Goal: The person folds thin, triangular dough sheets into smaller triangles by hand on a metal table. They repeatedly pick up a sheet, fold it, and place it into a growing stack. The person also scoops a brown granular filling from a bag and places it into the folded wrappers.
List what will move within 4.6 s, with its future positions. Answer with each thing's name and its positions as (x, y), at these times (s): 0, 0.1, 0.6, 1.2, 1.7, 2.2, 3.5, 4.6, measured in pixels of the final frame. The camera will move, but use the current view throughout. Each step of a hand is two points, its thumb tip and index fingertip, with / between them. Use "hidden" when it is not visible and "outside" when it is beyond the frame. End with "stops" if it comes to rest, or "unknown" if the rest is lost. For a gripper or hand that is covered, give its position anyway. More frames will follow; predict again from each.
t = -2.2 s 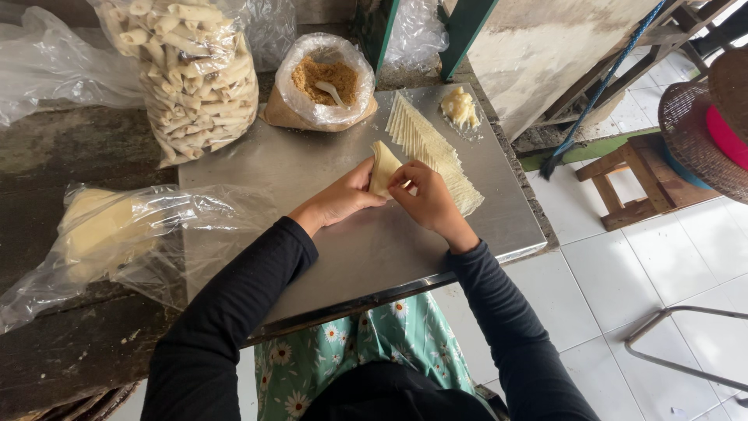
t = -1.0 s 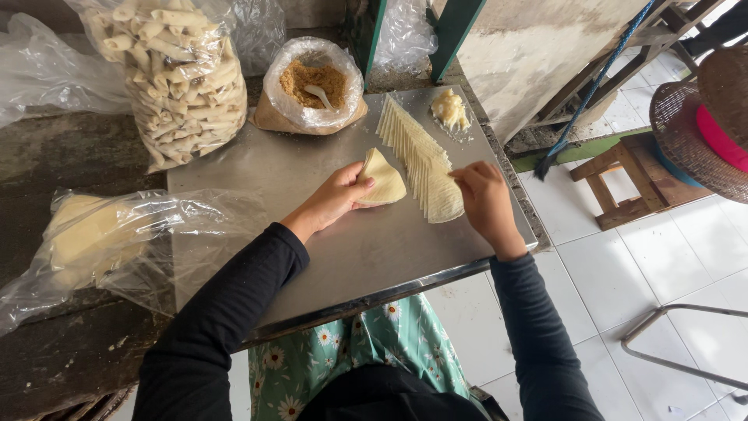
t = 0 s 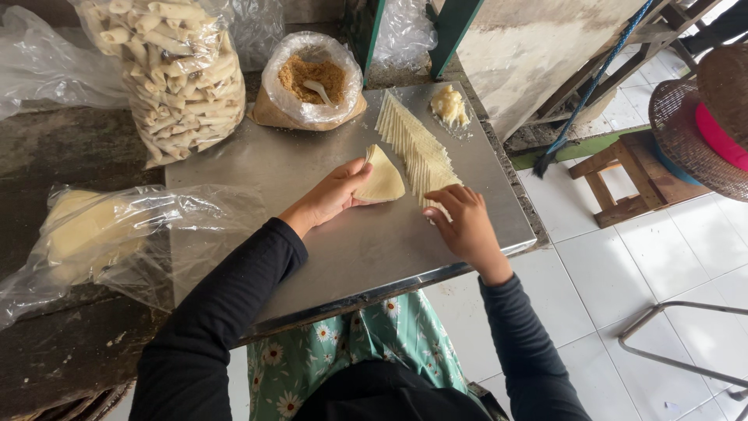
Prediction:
triangular dough sheet: hidden hidden hidden (419, 164) (447, 199) (448, 197) (451, 202) hidden
triangular dough sheet: hidden hidden hidden hidden hidden hidden (475, 154) (453, 199)
left hand: (369, 165)/(385, 171) (364, 159)/(385, 165) (366, 161)/(387, 174) (376, 191)/(388, 170) (375, 185)/(384, 169) stops
right hand: (424, 211)/(428, 197) (403, 211)/(409, 193) (379, 200)/(381, 189) (441, 157)/(435, 151) (468, 198)/(453, 191) (459, 214)/(447, 207) (492, 144)/(488, 138) (458, 220)/(449, 213)

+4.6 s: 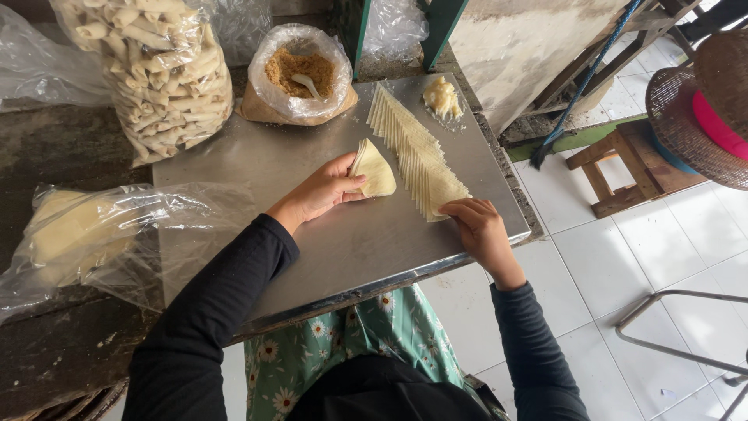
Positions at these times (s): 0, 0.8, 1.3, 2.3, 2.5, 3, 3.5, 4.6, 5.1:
stack of triangular dough sheets: (373, 172) (374, 164) (371, 170) (374, 178) (374, 178) (373, 178) (374, 176) (376, 180) (374, 204)
triangular dough sheet: hidden hidden hidden (473, 159) (483, 165) (447, 203) (447, 202) hidden hidden
triangular dough sheet: hidden hidden hidden hidden hidden hidden hidden (413, 175) (452, 206)
left hand: (365, 177)/(376, 160) (364, 180)/(381, 159) (359, 183)/(378, 174) (354, 186)/(378, 168) (353, 187)/(377, 166) (354, 185)/(376, 167) (355, 184)/(377, 166) (355, 193)/(383, 170) (360, 215)/(371, 185)
right hand: (451, 215)/(441, 208) (374, 188)/(376, 183) (363, 203)/(375, 177) (507, 153)/(478, 150) (492, 159)/(493, 155) (457, 213)/(450, 209) (453, 219)/(444, 211) (428, 171)/(425, 170) (465, 196)/(455, 194)

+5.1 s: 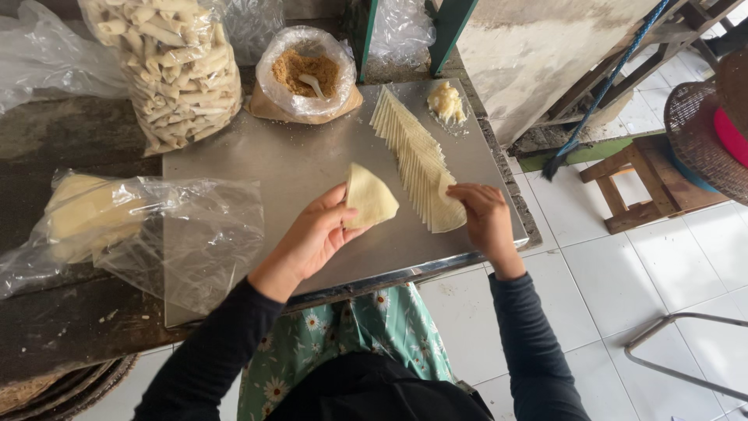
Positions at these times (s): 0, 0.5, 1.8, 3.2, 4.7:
stack of triangular dough sheets: (368, 199) (384, 222) (391, 209) (399, 216) (399, 214)
left hand: (353, 209)/(366, 181) (372, 236)/(379, 205) (389, 225)/(394, 204) (389, 228)/(395, 202) (386, 238)/(393, 199)
right hand: (461, 196)/(451, 194) (454, 220)/(443, 216) (408, 237)/(404, 223) (464, 230)/(447, 215) (466, 223)/(452, 213)

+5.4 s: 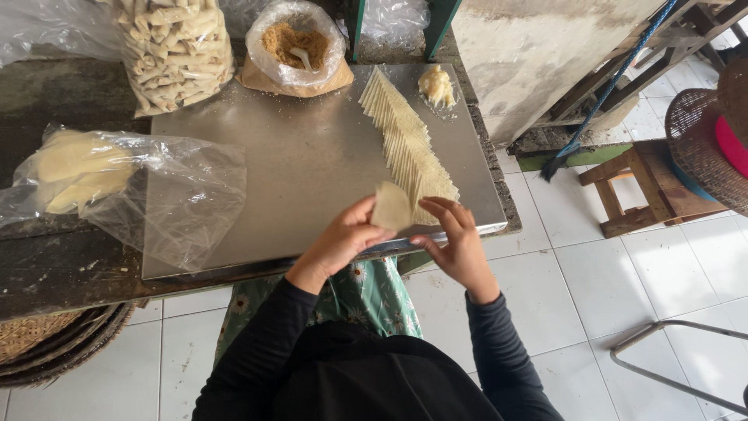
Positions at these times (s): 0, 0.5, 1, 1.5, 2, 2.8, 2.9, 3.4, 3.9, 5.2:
stack of triangular dough sheets: (392, 208) (389, 250) (375, 231) (398, 226) (432, 213) (433, 213) hidden hidden hidden hidden
left hand: (382, 230)/(391, 196) (380, 246)/(386, 224) (372, 234)/(374, 226) (394, 232)/(397, 214) (421, 224)/(414, 206) (434, 212)/(394, 159) (438, 217)/(396, 159) (438, 217)/(399, 160) (437, 214)/(401, 156) (438, 216)/(399, 152)
right hand: (410, 240)/(422, 202) (435, 213)/(428, 206) (437, 213)/(428, 204) (433, 225)/(434, 202) (444, 203)/(449, 199) (475, 119)/(453, 86) (462, 111)/(443, 78) (455, 112)/(432, 91) (463, 127)/(451, 106) (464, 215)/(427, 187)

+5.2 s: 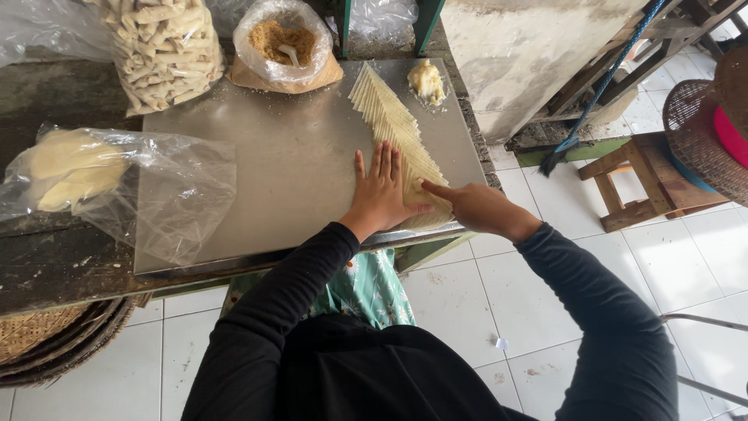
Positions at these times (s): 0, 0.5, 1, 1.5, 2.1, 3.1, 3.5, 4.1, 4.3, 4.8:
left hand: (432, 209)/(392, 147) (434, 209)/(390, 147) (434, 210)/(388, 146) (434, 210)/(389, 148) (434, 208)/(389, 147) (436, 209)/(390, 146) (434, 209)/(391, 149) (436, 207)/(388, 147) (436, 203)/(388, 147) (407, 151)/(373, 114)
right hand: (457, 208)/(420, 181) (459, 177)/(421, 182) (448, 167)/(412, 183) (439, 146)/(403, 154) (444, 176)/(409, 155) (443, 156)/(406, 166) (438, 128)/(400, 157) (431, 112)/(392, 130) (427, 107)/(389, 123) (422, 98)/(385, 112)

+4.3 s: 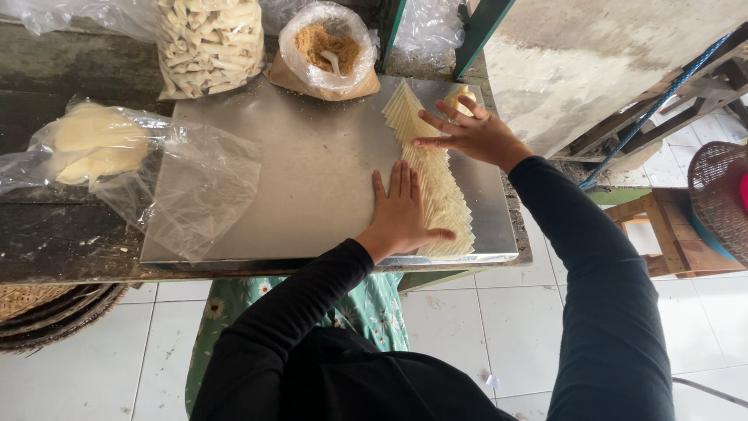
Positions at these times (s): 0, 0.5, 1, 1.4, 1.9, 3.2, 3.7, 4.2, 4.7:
left hand: (453, 237)/(412, 172) (431, 179)/(401, 136) (432, 183)/(401, 137) (432, 183)/(401, 136) (433, 183)/(400, 135) (433, 183)/(402, 134) (433, 174)/(401, 126) stops
right hand: (456, 137)/(415, 147) (452, 127)/(413, 136) (445, 112)/(408, 119) (449, 101)/(420, 87) (450, 120)/(422, 106) (435, 106)/(429, 105) (486, 138)/(462, 120) (485, 143)/(463, 132) (443, 132)/(411, 111)

